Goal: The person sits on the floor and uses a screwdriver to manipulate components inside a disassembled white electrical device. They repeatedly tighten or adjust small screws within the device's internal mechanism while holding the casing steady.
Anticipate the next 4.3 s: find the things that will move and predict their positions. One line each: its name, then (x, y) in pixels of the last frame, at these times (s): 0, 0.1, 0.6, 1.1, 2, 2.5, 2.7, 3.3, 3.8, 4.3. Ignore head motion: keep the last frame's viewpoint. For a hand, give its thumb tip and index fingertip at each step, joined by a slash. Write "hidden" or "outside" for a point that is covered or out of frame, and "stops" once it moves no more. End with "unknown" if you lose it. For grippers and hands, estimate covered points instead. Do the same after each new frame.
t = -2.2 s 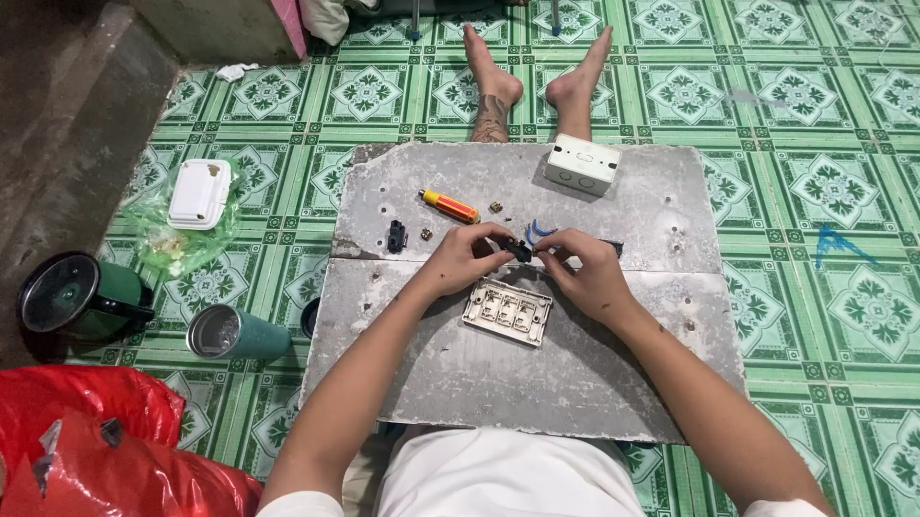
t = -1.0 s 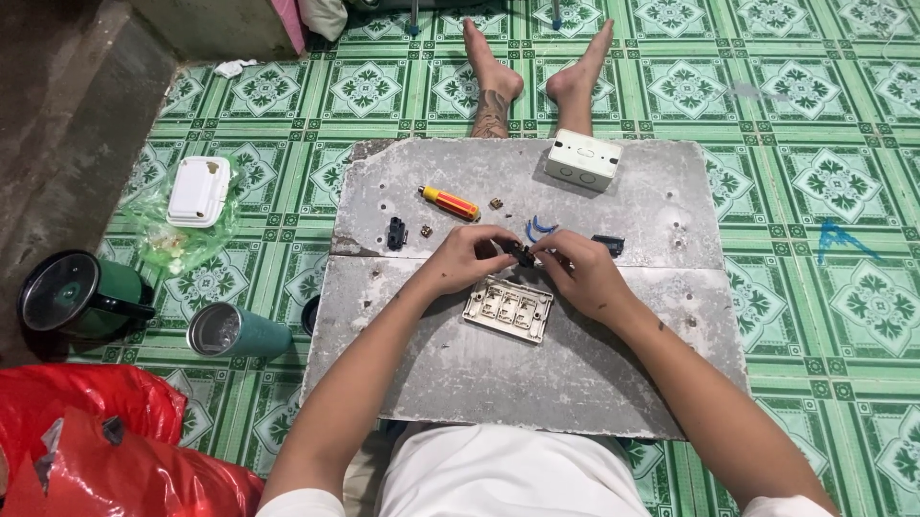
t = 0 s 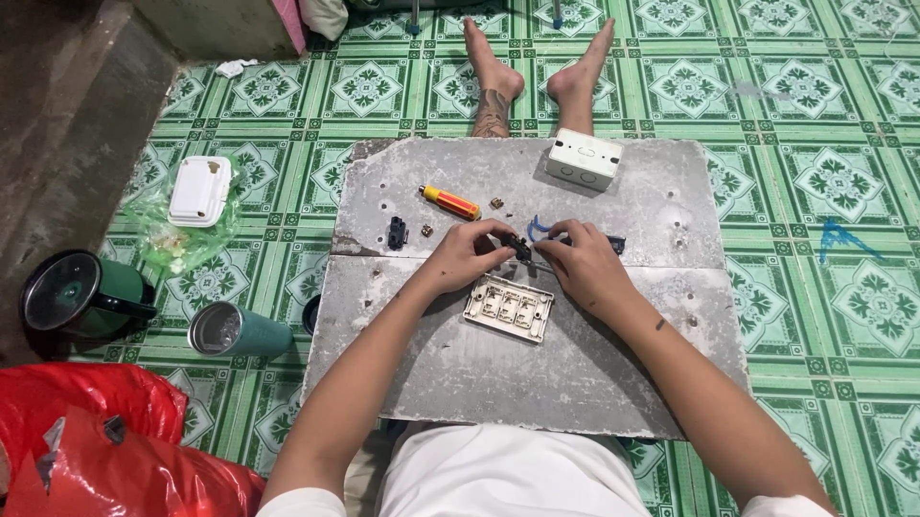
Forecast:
left hand: (506, 255)/(512, 239) (506, 255)/(512, 238) (506, 255)/(511, 239) (506, 256)/(512, 239) (505, 258)/(511, 240) (506, 255)/(513, 237) (505, 253)/(511, 236) (514, 265)/(508, 247) (514, 271)/(509, 249) (516, 277)/(518, 249)

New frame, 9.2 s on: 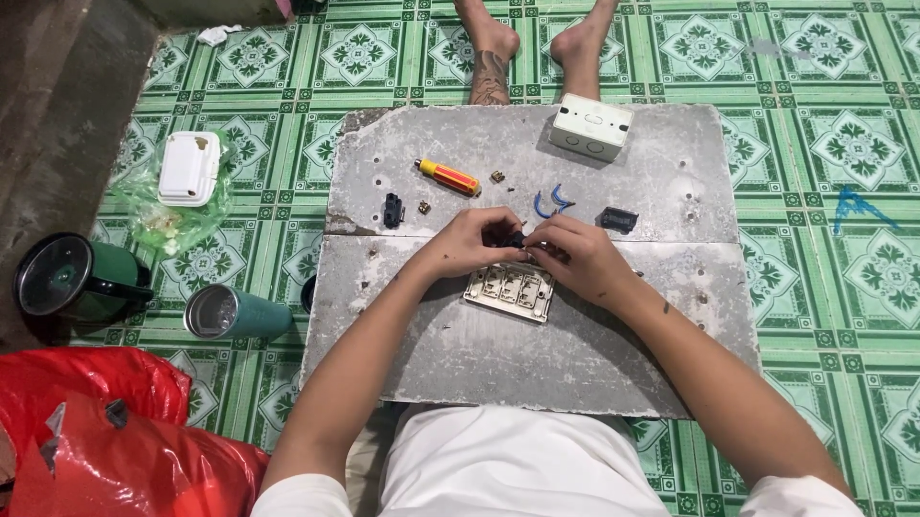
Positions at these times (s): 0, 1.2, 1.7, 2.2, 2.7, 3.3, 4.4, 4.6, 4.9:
thin metal screwdriver shaft: hidden hidden hidden hidden hidden (575, 263) (544, 234) stops
left hand: (518, 257)/(519, 239) (517, 259)/(520, 240) (515, 260)/(519, 241) (515, 259)/(513, 234) (510, 252)/(509, 229) (512, 243)/(511, 223) stops
right hand: (536, 254)/(530, 243) (534, 254)/(528, 244) (535, 253)/(527, 242) (536, 253)/(530, 243) (535, 253)/(528, 245) (529, 261)/(523, 255) (517, 279)/(510, 269) stops

